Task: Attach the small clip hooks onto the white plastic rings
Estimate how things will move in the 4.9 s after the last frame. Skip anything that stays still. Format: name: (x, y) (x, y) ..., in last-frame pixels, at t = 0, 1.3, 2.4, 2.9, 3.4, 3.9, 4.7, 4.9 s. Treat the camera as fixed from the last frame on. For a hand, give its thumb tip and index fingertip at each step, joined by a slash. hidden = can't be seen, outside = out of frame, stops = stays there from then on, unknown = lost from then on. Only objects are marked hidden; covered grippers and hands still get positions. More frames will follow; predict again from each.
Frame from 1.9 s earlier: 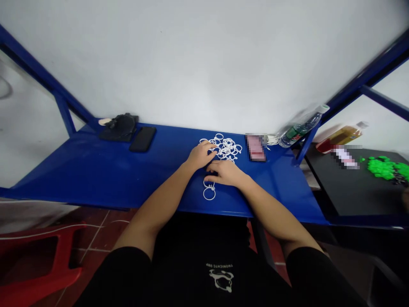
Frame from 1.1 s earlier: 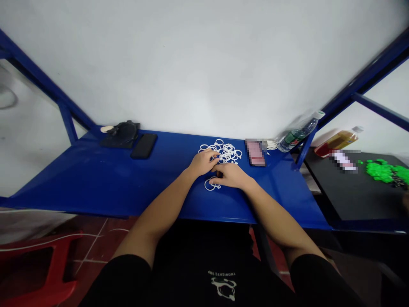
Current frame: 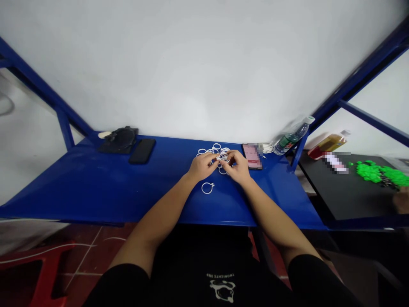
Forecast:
left hand: (218, 160)/(220, 156) (216, 159)/(220, 156) (217, 161)/(215, 157) (217, 160)/(215, 160) (219, 174)/(213, 152) (214, 166)/(209, 150) (215, 165)/(211, 164) (216, 170)/(212, 169)
right hand: (222, 162)/(228, 162) (221, 161)/(221, 153) (218, 163)/(217, 160) (220, 161)/(218, 157) (216, 167)/(218, 151) (221, 165)/(231, 170) (221, 162)/(222, 162) (218, 169)/(218, 170)

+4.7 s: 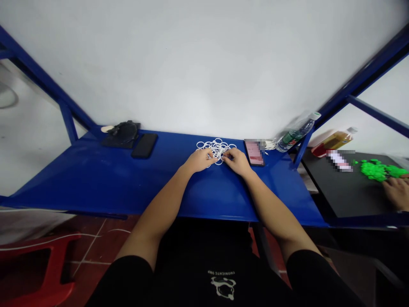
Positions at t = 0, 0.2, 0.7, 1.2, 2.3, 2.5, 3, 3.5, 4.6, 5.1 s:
white plastic ring: hidden hidden hidden hidden hidden hidden (216, 156) (219, 162) (212, 177) (212, 177)
left hand: (217, 161)/(213, 159) (218, 166)/(213, 164) (215, 162)/(214, 155) (214, 161)/(214, 150) (213, 160)/(214, 154) (214, 158)/(214, 154) (216, 157)/(217, 159) (222, 165)/(222, 166) (214, 162)/(215, 160) (213, 154)/(213, 155)
right hand: (223, 158)/(224, 158) (220, 164)/(220, 165) (218, 163)/(215, 159) (226, 155)/(225, 152) (220, 163)/(214, 160) (218, 163)/(215, 157) (220, 157)/(217, 156) (225, 161)/(222, 162) (222, 160)/(218, 156) (223, 157)/(221, 149)

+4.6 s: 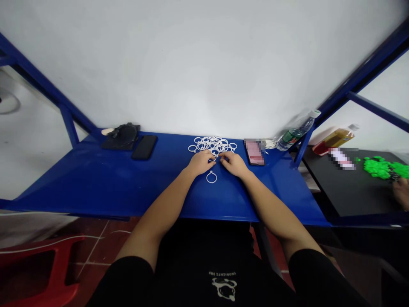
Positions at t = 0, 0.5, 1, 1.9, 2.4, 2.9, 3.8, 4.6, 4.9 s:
white plastic ring: hidden hidden (218, 153) (220, 157) (220, 158) (223, 164) (219, 173) (218, 180) (218, 180)
left hand: (214, 162)/(215, 160) (213, 154)/(213, 156) (216, 157)/(217, 159) (220, 162)/(220, 159) (216, 158)/(219, 158) (218, 163)/(219, 164) (202, 146)/(202, 146) (210, 151)/(213, 148) (209, 153)/(215, 150)
right hand: (222, 160)/(218, 156) (223, 157)/(221, 149) (222, 152)/(222, 158) (223, 154)/(221, 157) (221, 157)/(219, 153) (226, 160)/(223, 162) (217, 168)/(210, 166) (224, 156)/(222, 151) (219, 161)/(217, 154)

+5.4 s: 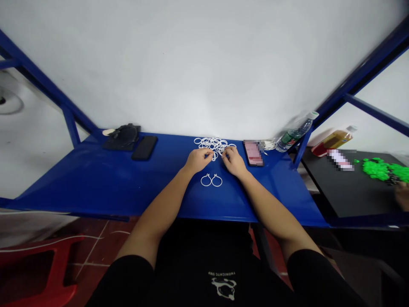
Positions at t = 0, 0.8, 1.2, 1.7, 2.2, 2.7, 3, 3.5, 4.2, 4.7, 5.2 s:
white plastic ring: (213, 156) (213, 155) (212, 156) (208, 163) (207, 167) (207, 175) stops
white plastic ring: hidden hidden hidden hidden (222, 160) (222, 161) (222, 160) (214, 168) (208, 171) stops
white plastic ring: hidden hidden hidden hidden hidden hidden hidden (212, 154) (204, 152) (211, 156) (210, 154)
left hand: (211, 154)/(214, 153) (210, 155)/(214, 155) (208, 155)/(214, 155) (207, 157)/(213, 160) (208, 159)/(211, 164) (213, 162)/(217, 160) (213, 160)/(215, 156) (210, 156)/(211, 156) (202, 148)/(206, 145) (213, 156)/(215, 153) (211, 154)/(215, 152)
right hand: (223, 156)/(222, 156) (218, 160)/(217, 159) (220, 158)/(216, 155) (220, 158)/(216, 157) (223, 158)/(216, 158) (225, 158)/(217, 159) (227, 158)/(218, 156) (217, 170)/(209, 167) (215, 165)/(211, 163) (218, 160)/(216, 153) (231, 154)/(229, 148)

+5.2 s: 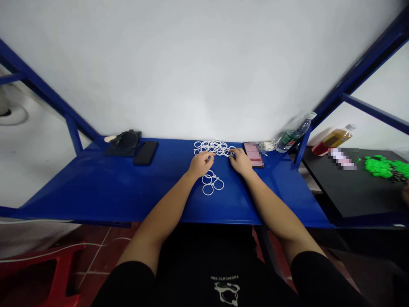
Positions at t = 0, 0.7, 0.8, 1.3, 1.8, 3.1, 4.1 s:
white plastic ring: (210, 157) (208, 156) (208, 157) (209, 157) (215, 167) stops
left hand: (212, 158)/(215, 155) (209, 158)/(214, 155) (208, 158)/(214, 156) (207, 157)/(214, 159) (214, 165)/(217, 165) (197, 154)/(198, 152) (205, 155)/(209, 153)

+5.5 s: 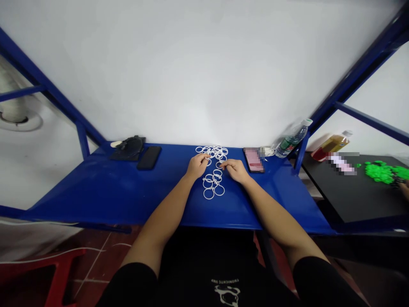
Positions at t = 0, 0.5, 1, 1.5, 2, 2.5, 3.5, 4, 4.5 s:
white plastic ring: (220, 165) (214, 174) hidden hidden hidden hidden hidden hidden hidden
white plastic ring: (207, 162) (207, 165) (209, 169) (203, 174) stops
left hand: (205, 159)/(211, 157) (205, 160)/(211, 161) (213, 166)/(212, 170) (212, 164)/(213, 164) (204, 161)/(202, 161) (204, 158)/(204, 157) (202, 155)/(203, 150) (201, 152)/(202, 152) (206, 155)/(203, 154)
right hand: (228, 166)/(220, 167) (219, 171)/(214, 170) (225, 168)/(220, 167) (224, 164)/(223, 164) (224, 163)/(220, 160) (224, 162)/(220, 160) (225, 165)/(220, 164) (226, 163)/(221, 160) (226, 169)/(225, 167)

